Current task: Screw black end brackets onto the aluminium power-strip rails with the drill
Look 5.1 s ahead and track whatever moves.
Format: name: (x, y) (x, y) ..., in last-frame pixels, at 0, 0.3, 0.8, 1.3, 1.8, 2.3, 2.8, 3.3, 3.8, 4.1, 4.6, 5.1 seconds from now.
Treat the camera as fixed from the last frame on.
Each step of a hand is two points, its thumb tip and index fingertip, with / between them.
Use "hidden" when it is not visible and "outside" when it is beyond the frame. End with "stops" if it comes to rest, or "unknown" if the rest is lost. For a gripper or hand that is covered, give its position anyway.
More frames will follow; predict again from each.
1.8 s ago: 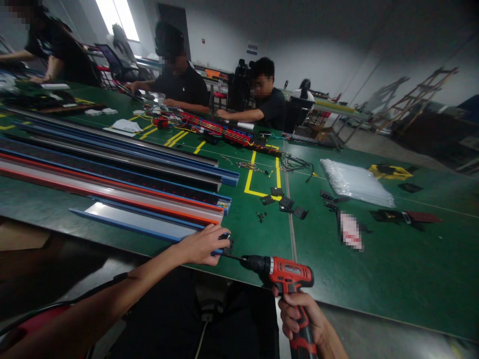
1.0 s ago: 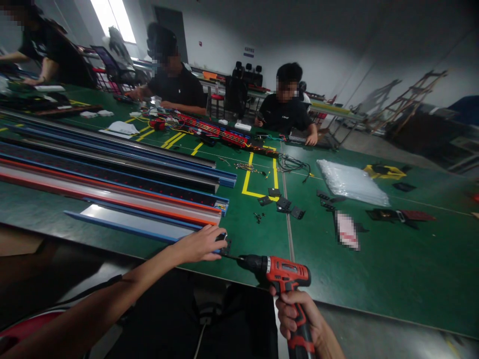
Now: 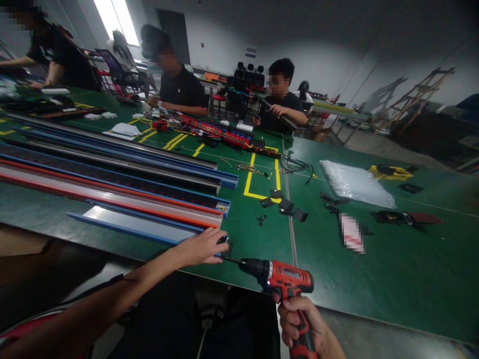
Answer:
red and black cordless drill: (289, 280) (289, 279) (289, 277) (288, 277) (287, 278) (287, 278) (287, 277) (287, 277) (288, 278) (301, 272) (286, 268) (287, 268)
left hand: (221, 260)/(225, 249) (221, 261)/(225, 249) (221, 262)/(225, 249) (220, 262)/(225, 248) (220, 263)/(225, 247) (222, 264)/(233, 241) (222, 266)/(235, 235) (223, 265)/(235, 235) (220, 263)/(227, 248) (219, 267)/(223, 251) (218, 267)/(220, 253) (218, 267)/(220, 253)
right hand: (284, 304)/(277, 300) (285, 303)/(275, 297) (285, 301)/(279, 298) (285, 302)/(277, 298) (284, 300)/(277, 298) (285, 301)/(279, 298) (285, 298)/(279, 296) (284, 297)/(278, 296) (286, 305)/(276, 296) (294, 296)/(286, 285) (282, 293)/(273, 282) (283, 293)/(273, 282)

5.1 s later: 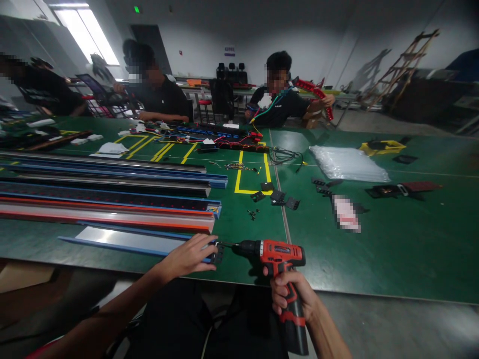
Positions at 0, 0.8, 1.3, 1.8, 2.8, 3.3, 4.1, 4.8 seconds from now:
red and black cordless drill: (280, 257) (281, 258) (280, 258) (280, 256) (279, 252) (277, 248) (273, 246) (269, 272)
right hand: (277, 282)/(267, 273) (277, 283)/(268, 274) (277, 284)/(268, 275) (277, 282)/(268, 272) (274, 260)/(270, 269) (272, 258)/(269, 265) (267, 259)/(264, 263) (259, 295)/(251, 286)

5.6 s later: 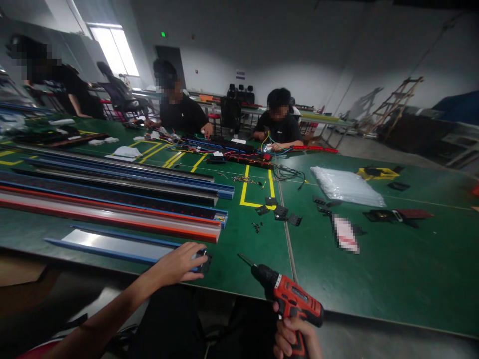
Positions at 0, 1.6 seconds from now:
red and black cordless drill: (295, 299) (285, 259)
short blue aluminium rail: (121, 247) (73, 232)
black end bracket: (204, 262) (155, 245)
left hand: (200, 274)/(206, 260) (154, 252)/(165, 242)
right hand: (285, 319)/(277, 309) (276, 274)/(271, 268)

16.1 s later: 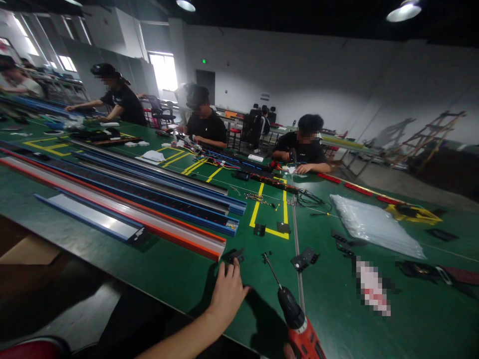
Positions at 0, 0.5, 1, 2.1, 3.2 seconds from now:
black end bracket: (237, 257) (224, 255) stops
left hand: (246, 284)/(242, 266) (240, 273)/(229, 259) (223, 266)/(226, 250) (217, 264)/(229, 237) (217, 263)/(225, 245)

